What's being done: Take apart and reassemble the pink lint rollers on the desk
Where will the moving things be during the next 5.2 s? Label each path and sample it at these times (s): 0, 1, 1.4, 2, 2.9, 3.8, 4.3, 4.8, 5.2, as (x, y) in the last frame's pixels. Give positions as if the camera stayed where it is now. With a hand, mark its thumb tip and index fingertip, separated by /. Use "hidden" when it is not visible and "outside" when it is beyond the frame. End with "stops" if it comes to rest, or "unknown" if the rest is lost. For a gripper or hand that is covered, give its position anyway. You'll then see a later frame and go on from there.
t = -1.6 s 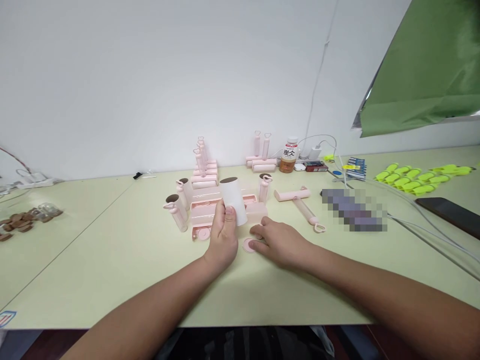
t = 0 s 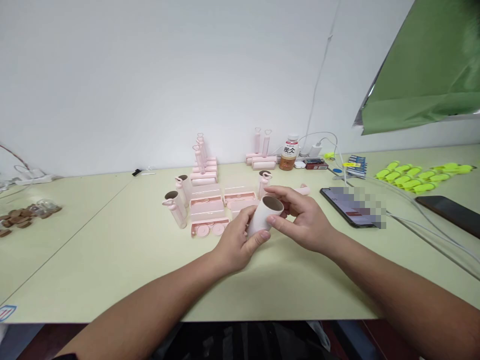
white lint paper roll: (265, 216) (277, 200) stops
pink roller holder frame: (301, 189) (301, 189) (289, 200) (250, 231) (254, 236) (231, 211) (259, 202) (270, 226) (266, 228)
translucent pink handle tube: (304, 208) (304, 208) (292, 214) (276, 222) (270, 226) (252, 266) (249, 284) (249, 296) (247, 290)
left hand: (269, 232)/(264, 207) (273, 255)/(274, 240) (270, 255)/(272, 240) (253, 213)/(257, 215) (268, 224)/(264, 221) (235, 200)/(234, 205) (255, 204)/(248, 211) (249, 229)/(254, 226) (245, 231)/(249, 227)
right hand: (269, 217)/(264, 191) (303, 184)/(308, 185) unknown

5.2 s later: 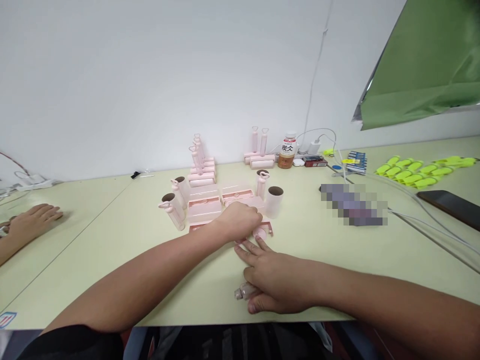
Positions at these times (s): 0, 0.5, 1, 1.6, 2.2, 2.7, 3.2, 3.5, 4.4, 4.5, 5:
translucent pink handle tube: (245, 292) (241, 276) (249, 234) (240, 212) (236, 209) (241, 220) (285, 210) (276, 213) (273, 207) stops
left hand: (243, 231)/(247, 227) (243, 217)/(244, 218) (245, 237)/(248, 226) (223, 210)/(222, 206) (219, 199)/(221, 212) (239, 219)/(235, 213) (265, 233)/(266, 208) (252, 229)/(257, 207) (248, 231)/(254, 216) stops
right hand: (249, 314)/(249, 283) (244, 294)/(248, 277) (245, 247)/(249, 245) (258, 205)/(266, 225) (278, 213)/(269, 231) (272, 218)/(274, 217) (285, 219)/(295, 222) (278, 222)/(290, 224) (269, 213)/(279, 220) (269, 217)/(283, 224) (272, 222)/(284, 226)

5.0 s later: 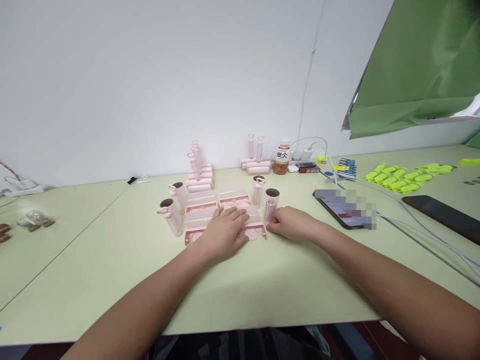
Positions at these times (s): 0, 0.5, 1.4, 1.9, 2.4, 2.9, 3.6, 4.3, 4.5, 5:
left hand: (247, 236)/(251, 221) (245, 233)/(250, 222) (245, 242)/(250, 214) (244, 241)/(252, 216) (247, 238)/(253, 220) (248, 238)/(252, 225) (247, 239)/(252, 227) (241, 221)/(242, 206) (236, 218)/(237, 206) (239, 224)/(240, 215)
right hand: (269, 227)/(280, 231) (270, 228)/(283, 227) (282, 225)/(280, 222) (280, 223)/(279, 220) (281, 225)/(282, 223) (281, 226)/(285, 222) (277, 225)/(282, 222) (287, 208)/(287, 201) (283, 197)/(277, 189) (281, 202)/(268, 193)

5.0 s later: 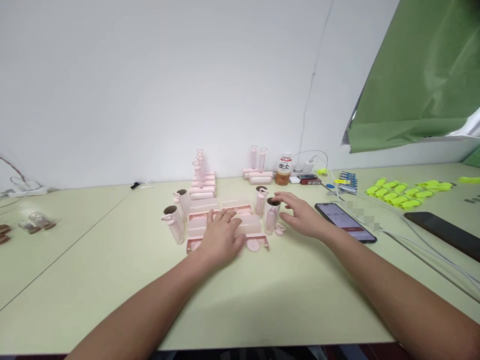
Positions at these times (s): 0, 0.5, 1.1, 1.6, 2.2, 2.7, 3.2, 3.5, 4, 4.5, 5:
white lint paper roll: (272, 212) (282, 201) (224, 206) (223, 210) (224, 219) (247, 238) (246, 240) (241, 229) (232, 234) (213, 217) (215, 216)
round pink end cap: (253, 245) (253, 245) (253, 245) (252, 256) (257, 258) (261, 237) (258, 239) (249, 224) (228, 212) hidden hidden
round pink end cap: (237, 248) (237, 248) (237, 248) (237, 248) (237, 248) hidden hidden hidden hidden (238, 251) (245, 263)
left hand: (241, 234)/(242, 225) (240, 230)/(243, 222) (219, 199)/(218, 202) (221, 209)/(209, 198) (225, 225)/(229, 207) (253, 248)/(252, 224) (255, 250)/(254, 225) (248, 242)/(241, 216) (236, 228)/(227, 210) (201, 201)/(202, 202) (204, 200)/(203, 207)
right hand: (284, 213)/(270, 203) (286, 200)/(290, 201) (261, 242)/(256, 231) (258, 269)/(256, 264) (256, 265)/(254, 259) (263, 249)/(269, 250) (259, 252)/(263, 251) (265, 251)/(267, 240) (259, 255)/(252, 247) (248, 275)/(243, 266) (251, 272)/(249, 271)

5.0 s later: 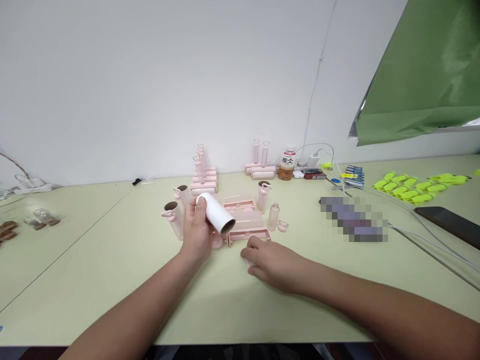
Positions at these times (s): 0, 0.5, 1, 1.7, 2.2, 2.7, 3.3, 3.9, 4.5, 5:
white lint paper roll: (216, 213) (222, 211) (237, 219) (237, 218) (227, 212) (229, 213) (227, 214) (239, 230) stops
pink roller holder frame: (248, 235) (248, 235) (248, 235) (248, 235) (248, 235) (248, 235) (250, 242) (255, 240) (256, 242) (258, 243)
round pink end cap: (247, 259) (257, 246) (265, 221) (259, 219) (242, 220) (237, 235) (238, 244) (239, 253) stops
left hand: (205, 196)/(204, 203) (213, 200)/(211, 202) (230, 212)/(230, 210) (229, 209)/(232, 211) (216, 198)/(219, 205) (232, 209)/(218, 190) (234, 211)/(217, 190) (246, 226)/(236, 204) (250, 229)/(238, 208) (245, 224)/(239, 203)
right hand: (253, 268)/(251, 267) (259, 254)/(269, 255) (264, 230)/(276, 237) (268, 232)/(272, 233) (255, 256)/(245, 246) (252, 257)/(242, 249) (272, 250)/(274, 249) (279, 249)/(276, 248) (273, 239)/(271, 244) (280, 259)/(274, 254)

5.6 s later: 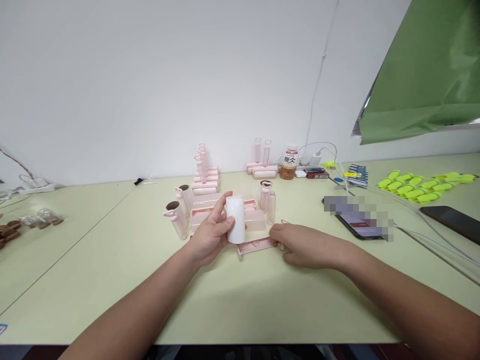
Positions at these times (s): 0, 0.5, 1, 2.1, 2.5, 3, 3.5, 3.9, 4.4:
white lint paper roll: (235, 220) (240, 227) (240, 227) (248, 237) (253, 239) (258, 244) (253, 243) (251, 238) (248, 229)
pink roller holder frame: (257, 246) (256, 248) (266, 253) (266, 252) (264, 253) (272, 242) (270, 240) (266, 235) (260, 228)
left hand: (239, 216)/(230, 193) (245, 222)/(238, 199) (244, 220)/(242, 202) (254, 233)/(250, 208) (257, 250)/(258, 212) (263, 262)/(271, 229) (269, 263)/(256, 238) (264, 254)/(251, 231) (258, 242)/(247, 220)
right hand: (291, 252)/(281, 252) (279, 243)/(274, 244) (268, 232)/(266, 231) (267, 219)/(269, 232) (268, 223)/(267, 234) (268, 248)/(270, 243) (263, 253)/(274, 249) (260, 244)/(262, 242) (263, 234)/(254, 220)

